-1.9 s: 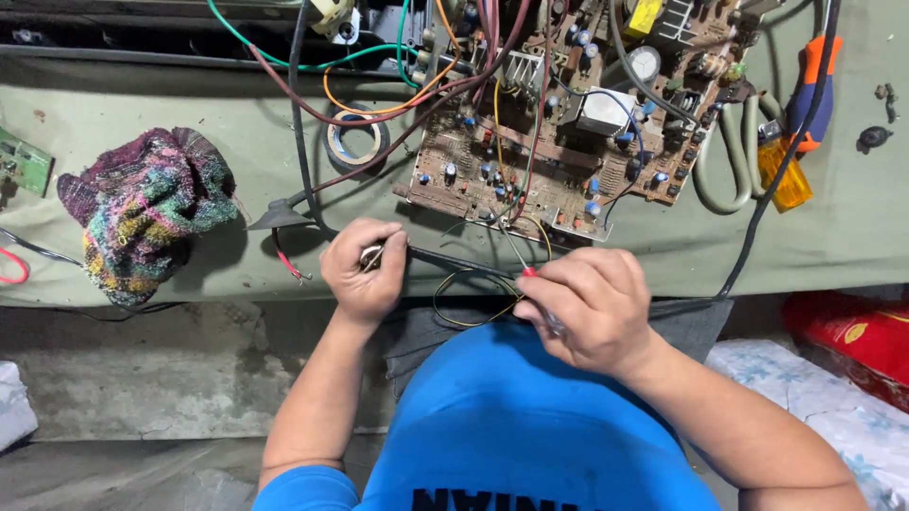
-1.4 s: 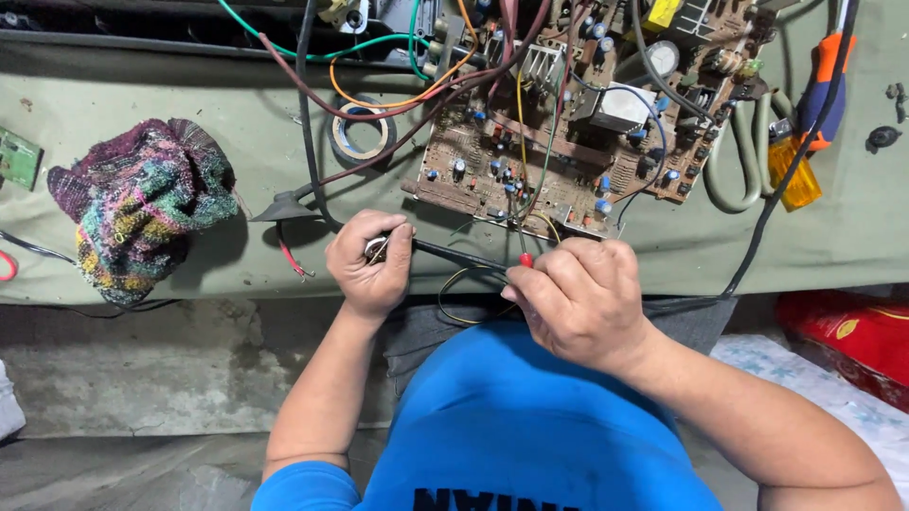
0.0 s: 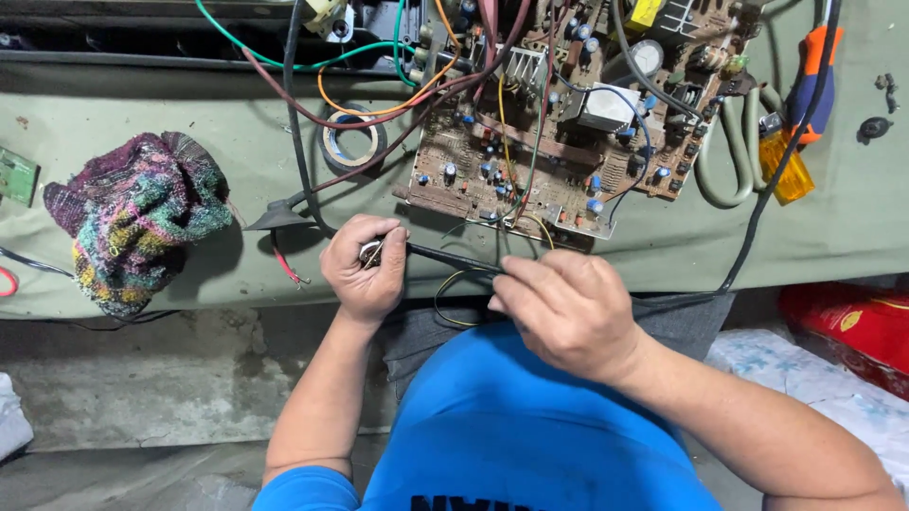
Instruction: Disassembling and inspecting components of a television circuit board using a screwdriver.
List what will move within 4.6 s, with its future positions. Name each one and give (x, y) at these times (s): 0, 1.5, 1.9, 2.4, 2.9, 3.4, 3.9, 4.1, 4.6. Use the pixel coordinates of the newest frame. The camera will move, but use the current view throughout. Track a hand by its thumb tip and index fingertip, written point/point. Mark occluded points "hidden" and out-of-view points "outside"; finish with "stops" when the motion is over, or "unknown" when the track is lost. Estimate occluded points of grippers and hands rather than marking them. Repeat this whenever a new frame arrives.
small screwdriver with clear purple and red handle: hidden (515, 264) (534, 248) (547, 136) (538, 291) stops
right hand: (495, 290)/(496, 276) (492, 272)/(500, 266) (514, 228)/(520, 222) (522, 144)/(540, 146) (510, 275)/(517, 258) (515, 286)/(518, 270) (508, 288)/(511, 269) (510, 289)/(514, 271) (517, 288)/(515, 268)

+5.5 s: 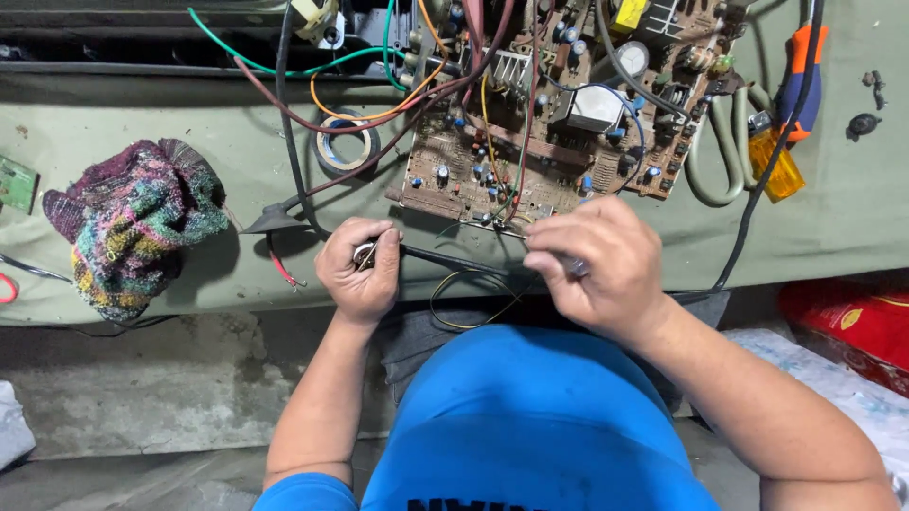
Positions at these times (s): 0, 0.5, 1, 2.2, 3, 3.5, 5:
small screwdriver with clear purple and red handle: (557, 257) (564, 218) (561, 209) (542, 201) (536, 141) (511, 222) (551, 272)
right hand: (530, 259)/(531, 246) (529, 213)/(531, 212) (530, 207)/(534, 209) (513, 191)/(521, 198) (506, 144)/(515, 155) (479, 225)/(488, 218) (527, 275)/(528, 264)

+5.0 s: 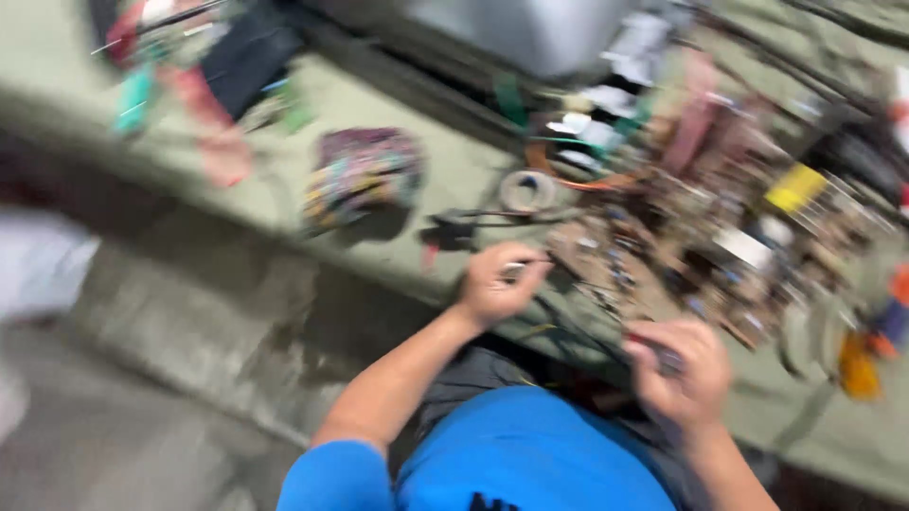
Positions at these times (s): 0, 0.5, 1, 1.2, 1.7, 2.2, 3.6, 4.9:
small screwdriver with clear purple and red handle: (653, 351) (664, 381) (666, 390) (665, 380) (614, 350) (580, 378) (715, 476) (794, 390)
small CRT socket board with wires: (513, 270) (508, 271) (508, 270) (508, 267) (507, 267) (509, 270) (484, 225) (511, 242)
left hand: (544, 264)/(543, 260) (540, 263)/(537, 261) (540, 257)/(536, 257) (538, 256)/(536, 255) (539, 257)/(535, 256) (538, 259)/(538, 258) (491, 228)/(491, 208) (527, 238)/(517, 199)
right hand: (630, 343)/(635, 335) (640, 373)/(651, 351) (644, 387)/(646, 363) (645, 393)/(646, 364) (596, 363)/(603, 349) (562, 387)/(557, 366) (687, 456)/(697, 445) (804, 389)/(803, 397)

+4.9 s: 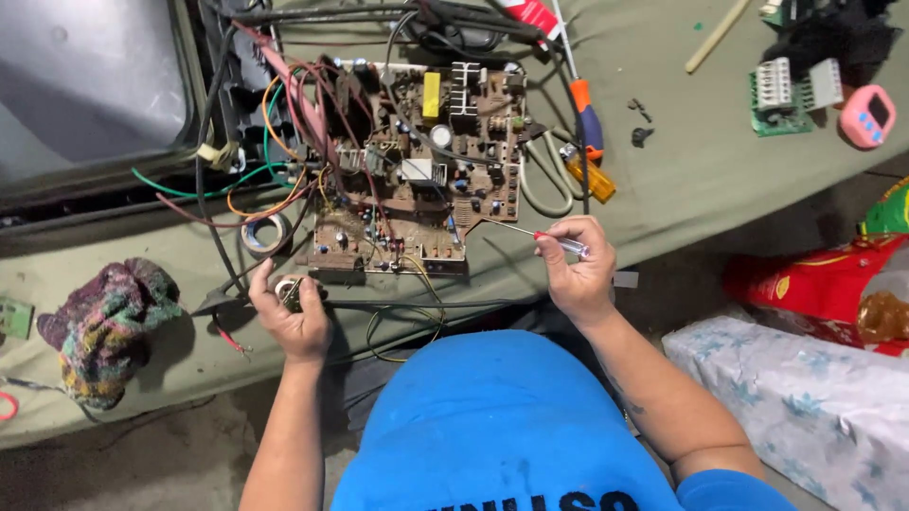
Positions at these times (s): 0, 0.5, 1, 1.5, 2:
small screwdriver with clear purple and red handle: (541, 237) (519, 214) (511, 209) (546, 203) (673, 136)
small CRT socket board with wires: (294, 294) (295, 286) (298, 280) (294, 279) (241, 243)
left hand: (304, 280)/(269, 261) (313, 272)/(276, 255) (315, 270)/(282, 253) (313, 266)/(292, 251) (239, 248)/(228, 207)
right hand: (542, 233)/(552, 236) (521, 209)/(518, 214) (507, 207)/(507, 211) (552, 197)/(546, 199) (661, 154)/(671, 128)

